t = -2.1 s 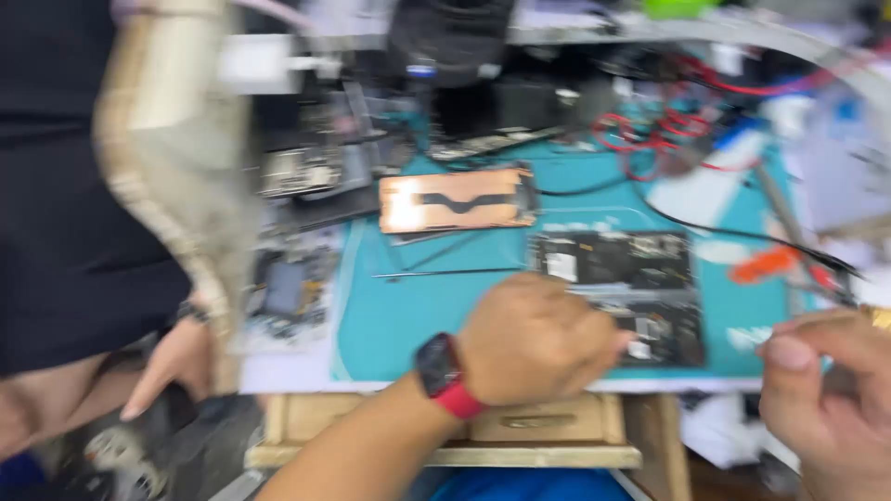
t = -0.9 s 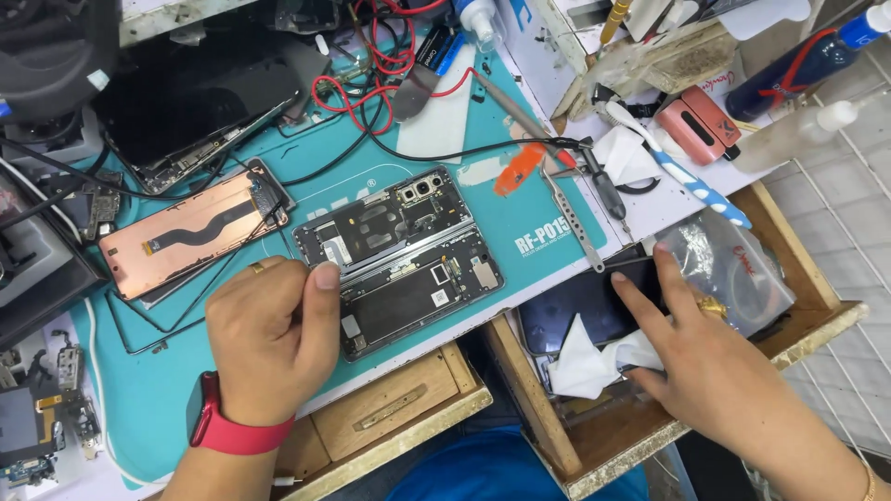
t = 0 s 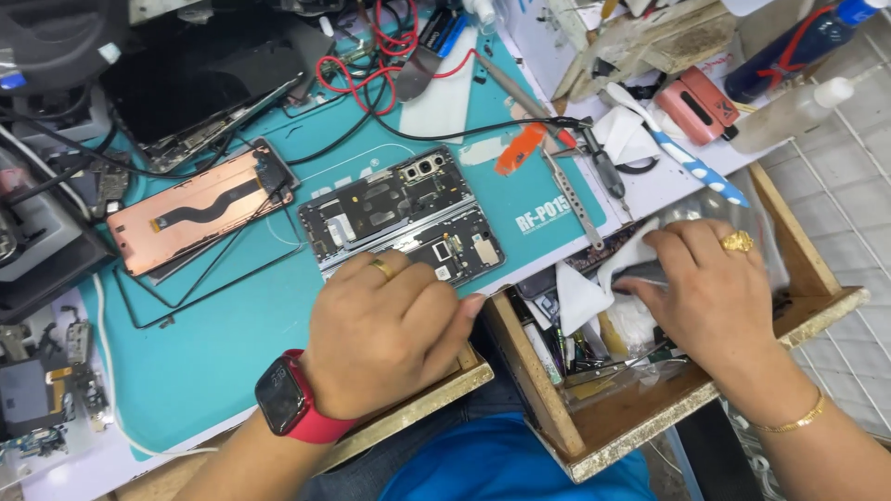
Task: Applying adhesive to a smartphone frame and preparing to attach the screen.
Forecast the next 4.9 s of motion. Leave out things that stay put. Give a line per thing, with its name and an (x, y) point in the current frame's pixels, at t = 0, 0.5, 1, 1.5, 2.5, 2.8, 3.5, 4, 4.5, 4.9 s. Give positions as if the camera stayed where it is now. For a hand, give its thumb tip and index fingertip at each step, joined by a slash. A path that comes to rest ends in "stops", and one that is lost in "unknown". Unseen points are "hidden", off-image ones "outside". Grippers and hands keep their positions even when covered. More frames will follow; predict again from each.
B-7000 glue tube: hidden (657, 289) (670, 307) (621, 274) (452, 159) (461, 169) (468, 139) (292, 72) (264, 77) (410, 156)
small white glue cap with pin: hidden hidden hidden hidden (317, 214) (345, 225) (348, 225) hidden hidden hidden
left hand: (477, 295)/(423, 323) (430, 277)/(391, 309) (193, 230)/(213, 276) (366, 316)/(370, 215) (279, 215)/(291, 224) (326, 232)/(323, 218) (372, 246)/(346, 182) (244, 198)/(244, 159) (229, 192)/(230, 153) (321, 241)/(327, 182)
right hand: (622, 285)/(661, 242) (696, 319)/(680, 296) (690, 333)/(648, 275) unknown

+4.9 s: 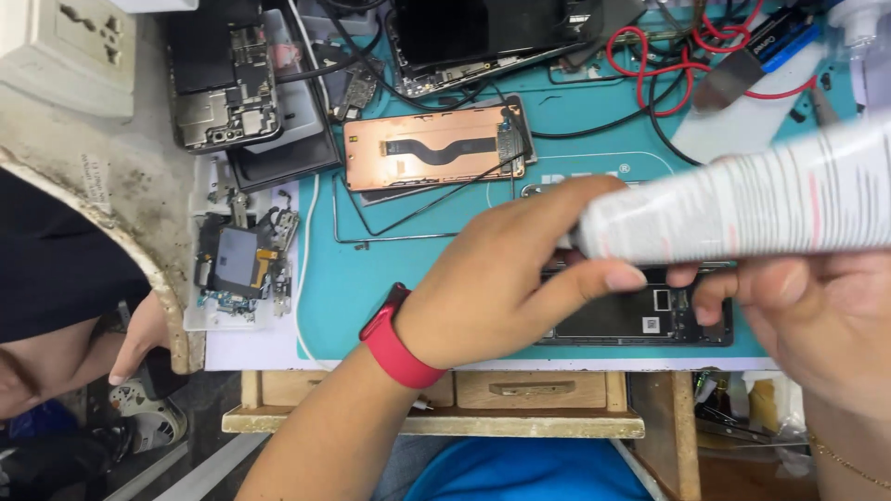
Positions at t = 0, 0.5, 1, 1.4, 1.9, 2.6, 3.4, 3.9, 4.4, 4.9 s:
B-7000 glue tube: (759, 206) (765, 218) (760, 225) (765, 220) (739, 250) (673, 294) (669, 298) (670, 293) (671, 285) (671, 264)
small white glue cap with pin: hidden (622, 231) (588, 239) (590, 237) (531, 176) (530, 183) (514, 167) (509, 161) (490, 146) (494, 144)
left hand: (625, 272)/(623, 190) (556, 214)/(524, 244) (571, 216)/(522, 277) (590, 243)/(523, 275) (535, 183)/(530, 200) (530, 190)/(508, 214) (514, 179)/(494, 205) (505, 174)/(489, 201) (481, 162)/(476, 193) (484, 160)/(479, 187)
right hand: (776, 265)/(733, 176) (839, 214)/(793, 179) (842, 231)/(783, 182) (840, 217)/(764, 180) (791, 244)/(721, 216) (669, 299)/(640, 270) (667, 300)/(645, 263) (668, 292)/(648, 256) (672, 285)/(652, 249) (678, 265)/(656, 232)

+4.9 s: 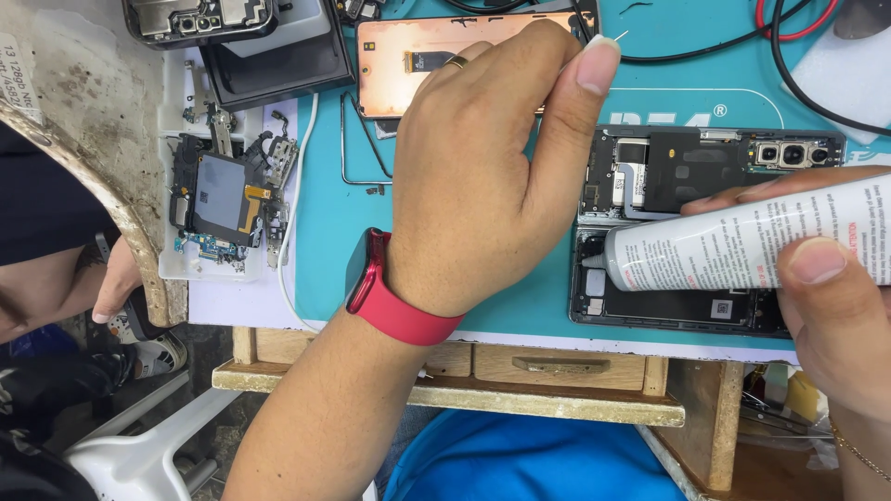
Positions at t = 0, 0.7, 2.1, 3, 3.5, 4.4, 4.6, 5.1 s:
B-7000 glue tube: (773, 237) (776, 228) (802, 213) outside outside outside outside outside
left hand: (592, 63)/(556, 114) (596, 62)/(558, 115) (609, 60)/(556, 127) (617, 59)/(552, 137) (615, 63)/(547, 142) (621, 63)/(554, 141) (618, 65)/(555, 141) (619, 63)/(565, 136)
right hand: (793, 241)/(751, 194) (793, 231)/(758, 183) (835, 209)/(778, 177) outside/(868, 201) (839, 207)/(804, 227) outside/(879, 222) outside outside/(866, 257)

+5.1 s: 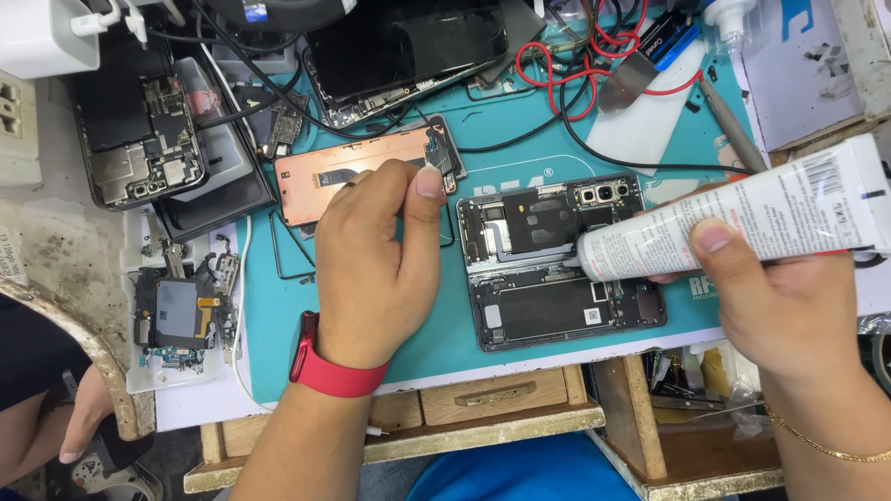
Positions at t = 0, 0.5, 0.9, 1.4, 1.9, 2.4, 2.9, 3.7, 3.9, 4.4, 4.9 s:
B-7000 glue tube: (738, 220) (750, 213) (809, 207) (773, 212) (829, 219) (842, 225) (838, 231) (831, 265) (828, 262) (824, 269) (817, 275)
left hand: (427, 176)/(421, 222) (427, 178)/(438, 213) (429, 179)/(440, 213) (431, 178)/(441, 213) (431, 179)/(441, 213) (430, 179)/(440, 211) (431, 179)/(438, 214) (432, 180)/(438, 217) (432, 180)/(439, 215) (431, 179)/(436, 214) (431, 178)/(431, 219)
right hand: (699, 219)/(670, 259) (711, 213)/(683, 258) (769, 207)/(728, 209) (737, 211)/(711, 229) (808, 215)/(791, 207) (829, 218)/(802, 214) (826, 219)/(809, 212) (848, 253)/(817, 241) (844, 252)/(875, 192) (843, 257)/(887, 185) (828, 261)/(881, 194)

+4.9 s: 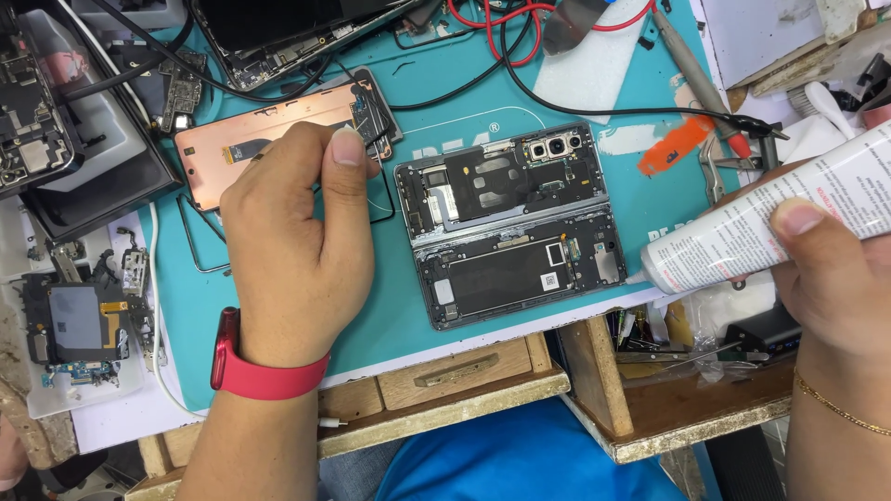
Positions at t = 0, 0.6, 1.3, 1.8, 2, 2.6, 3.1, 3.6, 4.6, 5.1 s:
B-7000 glue tube: (780, 218) (669, 253) (580, 245) (590, 244) (590, 253) (600, 252) (601, 252) (615, 251) (738, 265) (844, 292)
small white glue cap with pin: (347, 131) (339, 136) (333, 133) (334, 132) (338, 133) (344, 134) (341, 133) (346, 131) (437, 190) (471, 194)
left hand: (345, 139)/(361, 188) (330, 149)/(328, 207) (320, 149)/(337, 199) (319, 150)/(338, 202) (327, 149)/(339, 203) (334, 149)/(344, 199) (332, 147)/(337, 203) (336, 145)/(343, 199) (439, 196)/(431, 202) (467, 203)/(469, 179)
right hand: (790, 203)/(843, 127) (668, 240)/(630, 241) (550, 251)/(516, 256) (554, 255)/(524, 255) (553, 262)/(526, 259) (559, 258)/(532, 257) (562, 259)/(531, 260) (584, 252)/(547, 259) (784, 238)/(731, 216) outside/(840, 243)

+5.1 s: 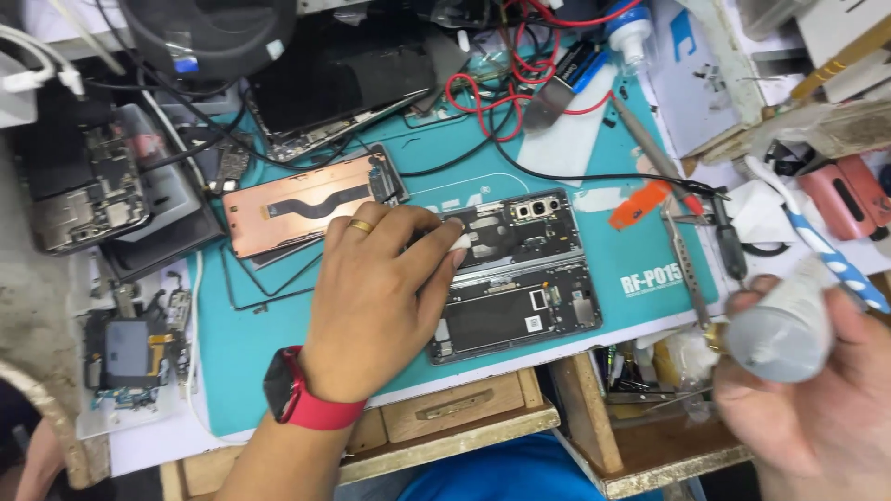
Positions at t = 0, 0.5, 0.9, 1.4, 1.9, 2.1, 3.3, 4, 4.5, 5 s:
B-7000 glue tube: (782, 327) (813, 346) (561, 412) (567, 465) (569, 482) (581, 479) outside (662, 416) (617, 282) (616, 291)
small white tissue: (759, 212) (759, 212) (759, 212) (818, 179) (623, 439) (647, 427) (760, 452) hidden hidden hidden
left hand: (457, 251)/(459, 232) (477, 214)/(472, 173) (600, 439)/(591, 361) (612, 481)/(571, 432) (605, 497)/(560, 450) outside/(564, 436) (586, 494)/(566, 463) (578, 365)/(653, 367) (369, 420)/(366, 417) (361, 365)/(347, 363)
right hand: (830, 298)/(775, 285) (860, 339)/(803, 313) (744, 383)/(641, 393) (837, 195)/(832, 201) (628, 424)/(623, 429) (668, 421)/(649, 424) (799, 428)/(776, 414) (769, 394)/(689, 341) (625, 275)/(617, 251) (621, 278)/(601, 278)

